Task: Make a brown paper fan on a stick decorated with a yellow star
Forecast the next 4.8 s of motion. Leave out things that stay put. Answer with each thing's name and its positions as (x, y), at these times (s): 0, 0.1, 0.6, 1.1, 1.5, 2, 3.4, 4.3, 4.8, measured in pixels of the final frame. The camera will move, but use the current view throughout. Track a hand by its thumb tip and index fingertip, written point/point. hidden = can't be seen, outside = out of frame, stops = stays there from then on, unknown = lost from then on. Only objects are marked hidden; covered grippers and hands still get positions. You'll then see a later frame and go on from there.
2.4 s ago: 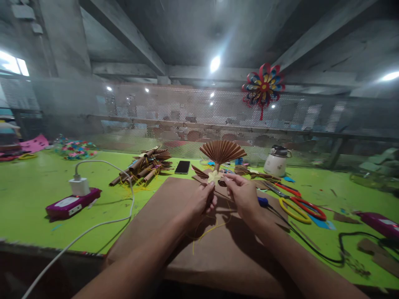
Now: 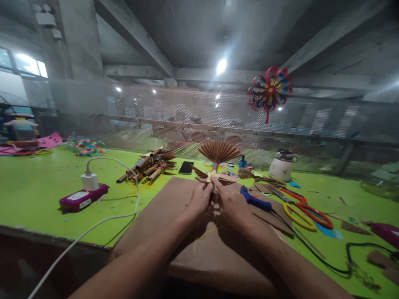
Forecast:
brown paper fan on a stick with yellow star: (215, 173) (215, 173) (213, 172) (207, 171) (202, 168) (203, 169) (208, 170) (206, 172) (201, 167)
left hand: (216, 182)/(214, 191) (216, 182)/(214, 190) (215, 183)/(213, 189) (209, 180)/(211, 185) (206, 178)/(208, 185) (210, 180)/(211, 186) (214, 183)/(214, 191) (213, 184)/(210, 190) (211, 176)/(211, 178)
right hand: (219, 198)/(213, 177) (220, 199)/(212, 177) (220, 199)/(215, 178) (220, 191)/(216, 195) (203, 203)/(208, 213) (205, 202)/(211, 212) (208, 209)/(212, 219) (207, 209)/(211, 222) (217, 199)/(214, 185)

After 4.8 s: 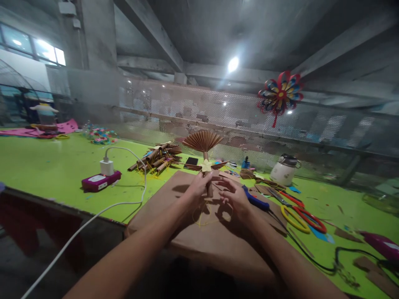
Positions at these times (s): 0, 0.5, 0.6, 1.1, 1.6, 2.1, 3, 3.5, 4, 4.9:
brown paper fan on a stick with yellow star: (206, 163) (207, 164) (206, 164) (207, 164) (209, 162) (207, 161) (173, 141) (183, 145) (190, 148) (228, 167)
left hand: (215, 172)/(215, 174) (216, 171)/(217, 181) (216, 171)/(215, 183) (217, 172)/(214, 182) (213, 175)/(210, 178) (211, 174)/(209, 175) (178, 154)/(175, 154) (183, 162)/(182, 159) (188, 166)/(189, 162) (220, 179)/(214, 191)
right hand: (219, 192)/(217, 180) (207, 198)/(205, 204) (208, 200)/(204, 207) (205, 204)/(202, 215) (216, 196)/(216, 205) (213, 202)/(213, 209) (213, 205)/(212, 211) (213, 206)/(212, 210) (213, 205)/(212, 210) (251, 167)/(251, 167)

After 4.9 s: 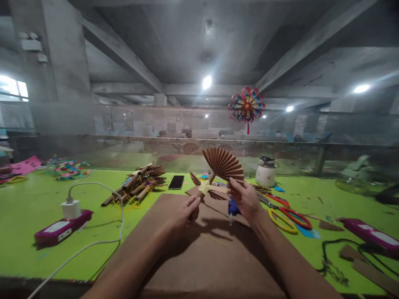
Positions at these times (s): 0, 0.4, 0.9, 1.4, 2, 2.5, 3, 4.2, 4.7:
brown paper fan on a stick with yellow star: (208, 184) (208, 186) (194, 180) (193, 175) (191, 169) (202, 167) (199, 170) (195, 172) (192, 176)
left hand: (201, 199)/(198, 213) (204, 204)/(206, 213) (195, 198)/(199, 202) unknown
right hand: (230, 181)/(231, 180) (224, 186)/(224, 184) (214, 195)/(213, 204) (205, 221)/(211, 232) (207, 204)/(206, 198) (204, 207)/(201, 211) (207, 202)/(202, 193) (201, 205)/(201, 214) (196, 210)/(198, 220)

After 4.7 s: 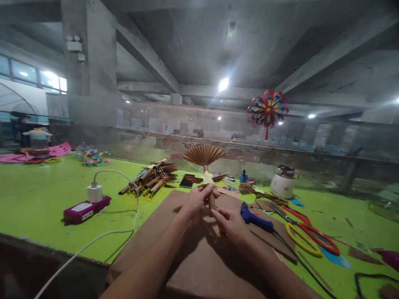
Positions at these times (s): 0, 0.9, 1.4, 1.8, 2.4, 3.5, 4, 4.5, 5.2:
brown paper fan on a stick with yellow star: (208, 175) (207, 172) (207, 173) (206, 173) (197, 174) (146, 154) hidden hidden hidden
left hand: (215, 185)/(215, 189) (212, 178)/(213, 184) (213, 178)/(213, 184) (211, 179)/(212, 187) (204, 186)/(203, 187) (150, 157)/(146, 159) unknown
right hand: (211, 210)/(211, 220) (205, 222)/(205, 233) (201, 225)/(203, 242) (201, 231)/(204, 248) (218, 212)/(218, 219) (216, 229)/(216, 235) (215, 233)/(213, 237) (216, 228)/(214, 231) (218, 228)/(219, 234)

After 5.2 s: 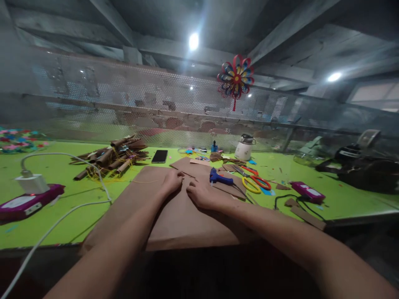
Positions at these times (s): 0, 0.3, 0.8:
right hand: (188, 194)/(189, 197) (220, 191)/(220, 196) (225, 181)/(223, 177)

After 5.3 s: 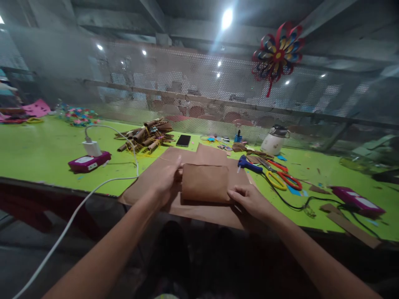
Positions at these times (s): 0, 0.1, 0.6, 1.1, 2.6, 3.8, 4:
left hand: (185, 163)/(190, 171) (189, 172)/(190, 179) (191, 180)/(185, 189) (192, 178)/(187, 188) (212, 204)/(212, 189) (204, 204)/(211, 192) (206, 204)/(210, 192)
right hand: (229, 192)/(237, 205) (228, 194)/(237, 207) (227, 189)/(236, 200) (227, 187)/(231, 197) (224, 184)/(231, 195) (214, 209)/(210, 194) (213, 217)/(208, 195)

